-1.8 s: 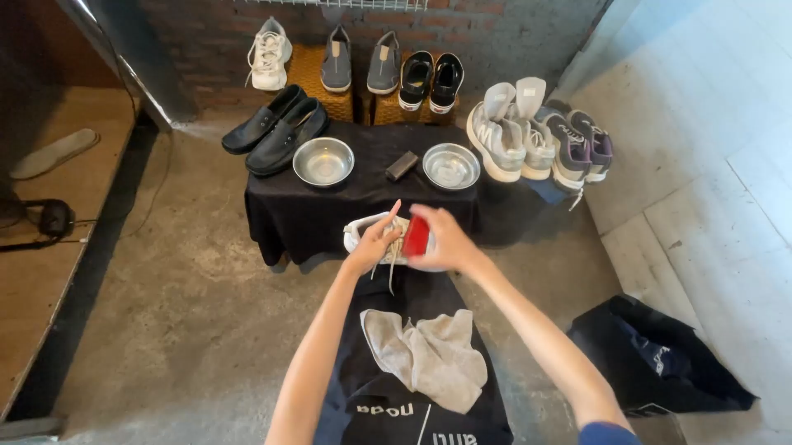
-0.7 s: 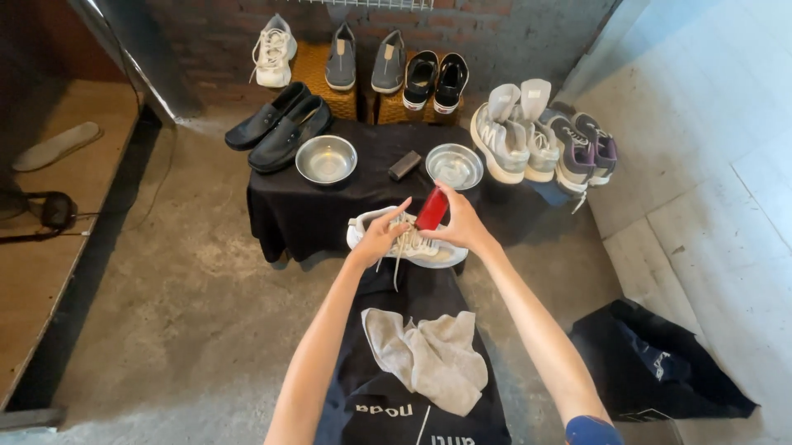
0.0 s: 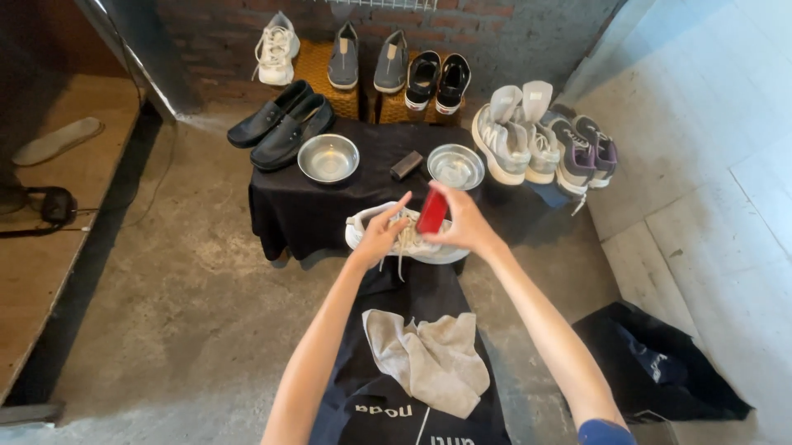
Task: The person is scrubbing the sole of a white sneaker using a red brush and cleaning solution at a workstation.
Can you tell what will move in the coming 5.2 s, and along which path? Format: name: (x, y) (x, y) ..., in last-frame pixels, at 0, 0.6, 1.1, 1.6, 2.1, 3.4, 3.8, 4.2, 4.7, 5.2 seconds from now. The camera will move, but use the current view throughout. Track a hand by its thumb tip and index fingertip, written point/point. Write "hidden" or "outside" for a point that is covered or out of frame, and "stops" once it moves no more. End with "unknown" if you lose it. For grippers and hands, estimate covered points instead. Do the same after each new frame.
red scrubbing brush: (432, 211) (419, 245) (432, 228) (443, 209) (435, 231) (424, 239) (434, 213) (437, 206) (429, 226) (447, 197)
right hand: (421, 244)/(429, 182) (411, 276)/(406, 217) (425, 259)/(427, 198) (431, 240)/(444, 180) (424, 264)/(427, 202) (416, 273)/(417, 210) (419, 251)/(430, 187) (422, 236)/(439, 179) (416, 260)/(429, 197) (430, 228)/(452, 157)

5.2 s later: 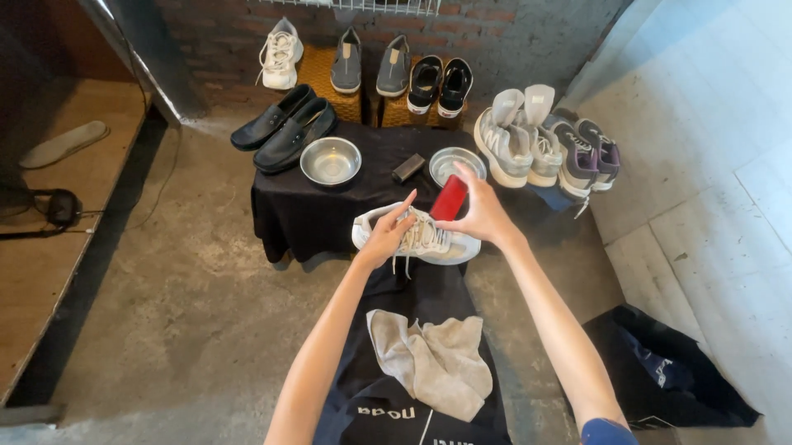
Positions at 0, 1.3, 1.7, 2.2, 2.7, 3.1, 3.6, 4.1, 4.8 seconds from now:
white lace-up sneaker: (416, 236) (415, 235) (413, 235) (415, 235) (412, 234) (412, 233) (412, 233) (417, 235) (422, 215)
red scrubbing brush: (449, 199) (447, 211) (445, 223) (451, 216) (442, 237) (447, 229) (444, 248) (488, 175) (451, 169)
left hand: (414, 221)/(415, 194) (414, 221)/(416, 197) (414, 221)/(417, 198) (413, 220)/(416, 197) (412, 219)/(414, 195) (412, 219)/(414, 194) (411, 220)/(412, 196) (409, 224)/(408, 198) (425, 211)/(422, 177)
right hand: (432, 230)/(454, 159) (438, 242)/(448, 181) (440, 259)/(440, 192) (443, 246)/(449, 184) (438, 271)/(435, 203) (445, 262)/(437, 194) (442, 286)/(431, 212) (468, 184)/(498, 152) (435, 180)/(465, 154)

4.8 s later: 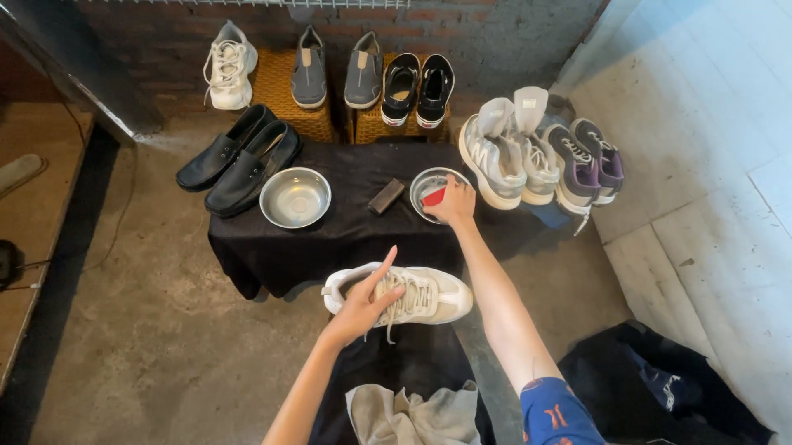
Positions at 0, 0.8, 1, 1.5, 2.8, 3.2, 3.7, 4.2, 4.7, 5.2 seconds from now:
white lace-up sneaker: (398, 294) (394, 294) (393, 295) (389, 303) (391, 312) (391, 311) (391, 309) (392, 309) (395, 315) (391, 306)
red scrubbing brush: (434, 197) (443, 186) (441, 193) (451, 191) (423, 287) (424, 292) (419, 334) (415, 332) (422, 292) (413, 291)
left hand: (401, 289)/(396, 244) (392, 284)/(390, 246) (391, 284)/(388, 247) (391, 293)/(386, 253) (389, 293)/(387, 263) (398, 293)/(396, 265) (395, 293)/(392, 262) (395, 295)/(393, 268) (397, 295)/(396, 267) (392, 285)/(392, 260)
right hand: (416, 210)/(448, 177) (428, 196)/(456, 162) (423, 203)/(457, 173) (433, 199)/(467, 169) (413, 322)/(423, 251) (411, 329)/(420, 260) (412, 370)/(408, 305) (406, 371)/(404, 301) (409, 328)/(421, 257) (396, 328)/(409, 258)

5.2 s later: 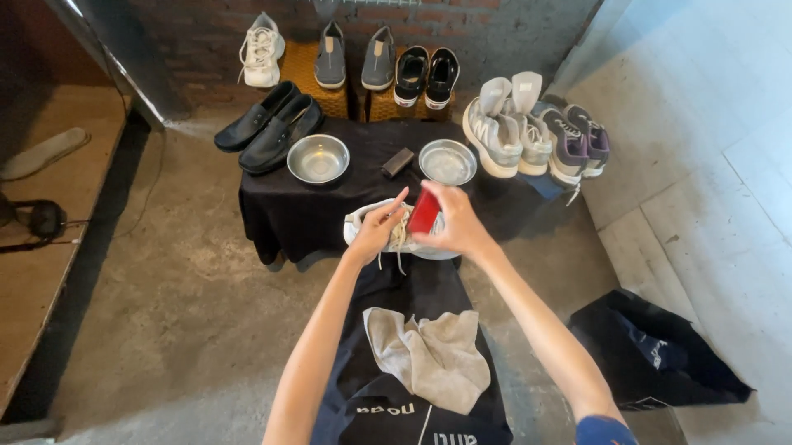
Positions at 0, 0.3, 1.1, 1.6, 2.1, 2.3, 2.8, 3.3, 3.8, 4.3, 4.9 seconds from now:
red scrubbing brush: (424, 211) (429, 205) (431, 206) (431, 204) (414, 233) (426, 218) (431, 211) (428, 224) (419, 236) (427, 210) (417, 227)
right hand: (409, 244)/(422, 182) (416, 235)/(429, 174) (418, 240)/(433, 173) (416, 233)/(438, 171) (400, 267)/(417, 202) (409, 253)/(434, 186) (412, 239)/(441, 181) (412, 257)/(439, 190) (407, 273)/(422, 203) (410, 246)/(429, 177) (407, 266)/(415, 194)

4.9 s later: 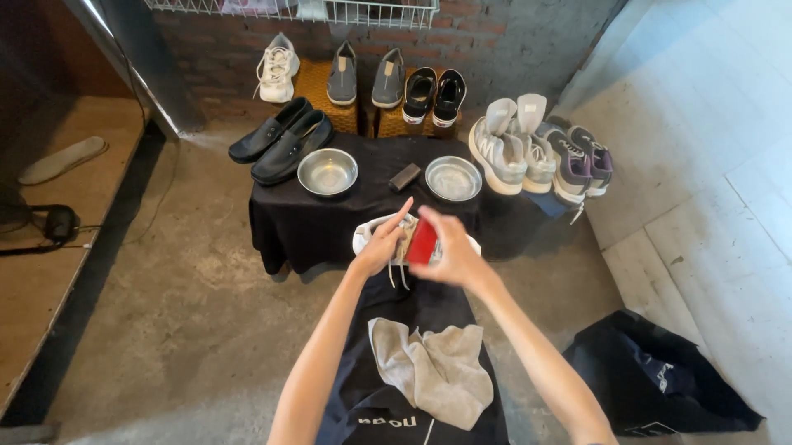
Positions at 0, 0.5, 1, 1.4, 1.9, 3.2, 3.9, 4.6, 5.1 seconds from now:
red scrubbing brush: (422, 241) (420, 262) (422, 243) (422, 255) (436, 242) (431, 232) (422, 251) (423, 245) (420, 251)
right hand: (411, 279)/(421, 209) (413, 298)/(414, 229) (411, 281)/(421, 209) (407, 286)/(422, 224) (421, 279)/(434, 211) (418, 265)/(431, 204) (411, 284)/(420, 221) (414, 280)/(417, 210) (414, 288)/(412, 218)

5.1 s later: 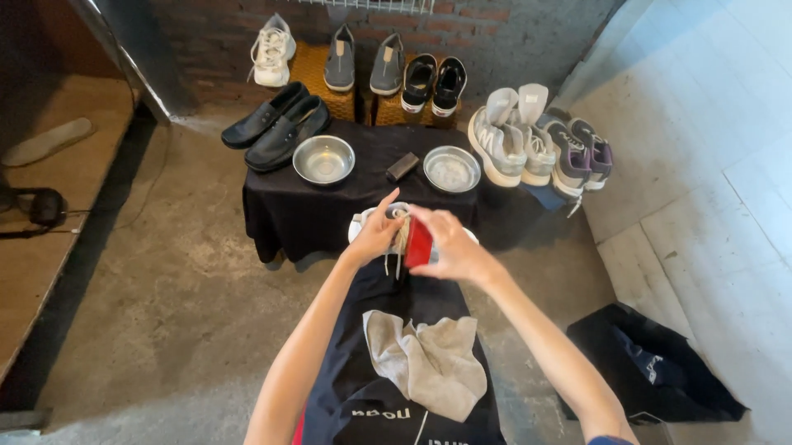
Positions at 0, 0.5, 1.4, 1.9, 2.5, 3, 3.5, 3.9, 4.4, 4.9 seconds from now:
white lace-up sneaker: (408, 235) (409, 232) (413, 213) (413, 210) (413, 215) (412, 220) (410, 226) stops
red scrubbing brush: (418, 242) (437, 227) (446, 163) (458, 136) (460, 159) (461, 153) (435, 201) (433, 201) (422, 233) (436, 204)
left hand: (399, 221)/(396, 190) (400, 220)/(397, 187) (397, 203)/(397, 177) (399, 201)/(399, 176) (400, 206)/(400, 181) (399, 206)/(403, 181) (410, 213)/(408, 184) (405, 219)/(405, 192) stops
right hand: (412, 280)/(410, 208) (424, 266)/(439, 191) (434, 172)/(460, 146) (441, 138)/(473, 121) (443, 163)/(476, 144) (440, 163)/(474, 132) (424, 233)/(434, 171) (422, 235)/(427, 171) (416, 267)/(414, 207) (426, 235)/(433, 178)

